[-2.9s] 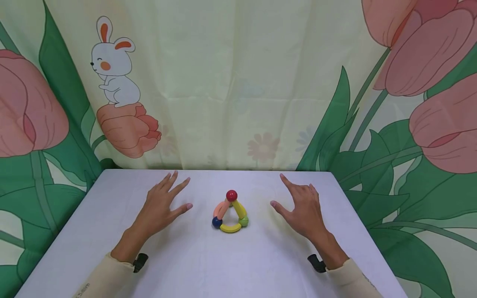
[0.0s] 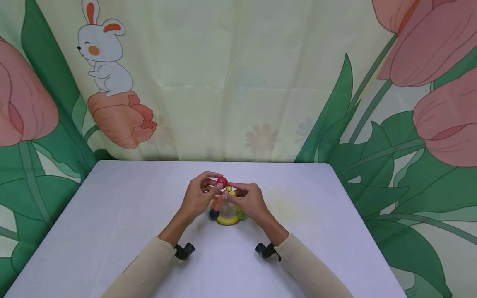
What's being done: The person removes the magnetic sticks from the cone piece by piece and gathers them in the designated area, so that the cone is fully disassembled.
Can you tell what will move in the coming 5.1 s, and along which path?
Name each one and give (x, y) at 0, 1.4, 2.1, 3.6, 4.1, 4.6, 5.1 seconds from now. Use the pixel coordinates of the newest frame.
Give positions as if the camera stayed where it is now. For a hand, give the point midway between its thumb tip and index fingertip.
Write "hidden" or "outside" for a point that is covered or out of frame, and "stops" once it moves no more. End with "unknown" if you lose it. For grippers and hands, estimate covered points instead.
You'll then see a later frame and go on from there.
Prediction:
red magnetic ball: (222, 182) (153, 179) (146, 181) (132, 196) stops
straight pink magnetic stick: (218, 204) (218, 204) (218, 204) (221, 201) (218, 201) (202, 202) (197, 214)
left hand: (225, 182) (153, 179) (147, 181) (227, 196) (223, 196) (201, 200) (189, 216)

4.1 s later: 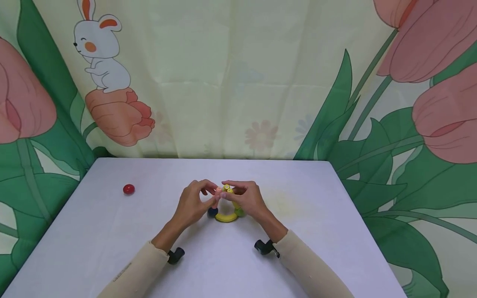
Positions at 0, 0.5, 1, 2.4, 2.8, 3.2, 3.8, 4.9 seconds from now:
red magnetic ball: (129, 190) (129, 190) (129, 190) (136, 189) (146, 174) (147, 175) stops
straight pink magnetic stick: (216, 199) (200, 199) (196, 212) (194, 207) stops
left hand: (221, 194) (199, 197) (188, 213) (139, 190) (148, 174) (148, 174) (145, 176) (144, 178)

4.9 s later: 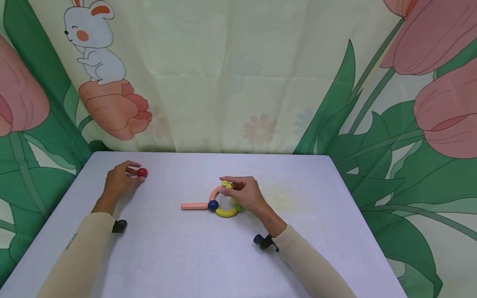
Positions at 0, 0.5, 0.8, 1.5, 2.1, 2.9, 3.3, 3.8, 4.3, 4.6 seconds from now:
straight yellow magnetic stick: (234, 196) (234, 196) (234, 196) (233, 196) (236, 196) (243, 195) (248, 197) (259, 199) (260, 206) (264, 207)
left hand: (142, 173) (142, 175) (141, 175) (213, 184) (226, 186) (229, 196) (232, 211) (233, 212) (231, 210) (217, 204)
right hand: (222, 185) (221, 186) (221, 185) (222, 184) (223, 184) (241, 189) (249, 192) (266, 197) (270, 209) (262, 204)

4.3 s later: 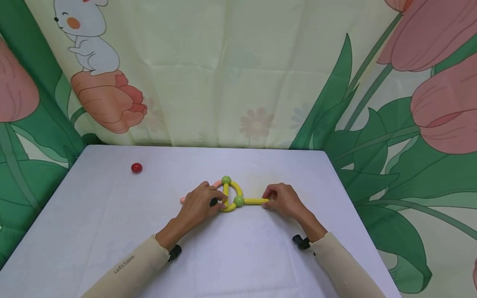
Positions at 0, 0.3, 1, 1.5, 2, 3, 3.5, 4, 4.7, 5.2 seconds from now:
straight pink magnetic stick: (183, 200) (187, 200) (195, 201) (194, 203) (185, 204) (103, 231) stops
left hand: (227, 205) (213, 199) (189, 202) (187, 202) (177, 205) (96, 229) (105, 222) (178, 197) (230, 204) (219, 191)
right hand: (266, 204) (258, 199) (213, 200) (211, 202) (210, 202) (213, 200) (215, 197) (227, 183) (229, 178) (228, 178)

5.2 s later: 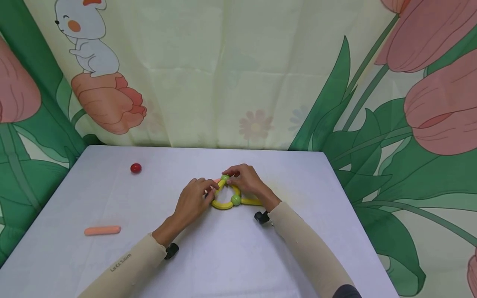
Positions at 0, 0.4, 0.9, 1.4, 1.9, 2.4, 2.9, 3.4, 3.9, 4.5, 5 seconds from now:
straight yellow magnetic stick: (219, 187) (215, 186) (210, 185) (178, 188) (114, 208) (110, 218) stops
straight yellow magnetic stick: (251, 201) (251, 201) (251, 201) (251, 201) (251, 201) (251, 201) (251, 201) (251, 201) (244, 201) (250, 199) (275, 199)
left hand: (217, 192) (213, 191) (205, 189) (169, 188) (103, 206) (101, 216) (103, 207) (185, 189) (237, 198) stops
right hand: (227, 179) (227, 179) (224, 180) (226, 179) (226, 179) (226, 179) (227, 178) (239, 185) (248, 201) (253, 201) (276, 200)

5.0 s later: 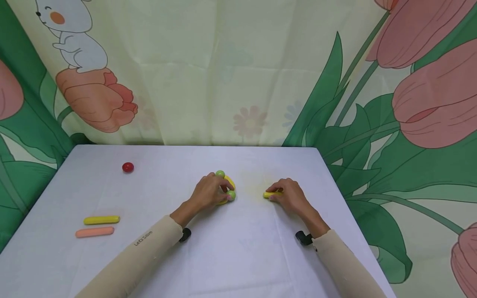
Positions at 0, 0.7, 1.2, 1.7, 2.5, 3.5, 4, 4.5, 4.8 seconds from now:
straight yellow magnetic stick: (272, 195) (291, 192) stops
curved yellow magnetic stick: (218, 202) (218, 202) (218, 202) (215, 201) (231, 202) (244, 195) (244, 196) (243, 195) (244, 200)
magnetic base of balls and curved sticks: (226, 185) (226, 185) (226, 185) (219, 184) (219, 177) (227, 175) (232, 176) stops
left hand: (234, 196) (229, 195) (213, 193) (209, 194) (208, 193) (216, 186) (240, 180) stops
right hand: (271, 196) (265, 192) (235, 196) (215, 202) (231, 202) (246, 188) (247, 188) (245, 189) (246, 193)

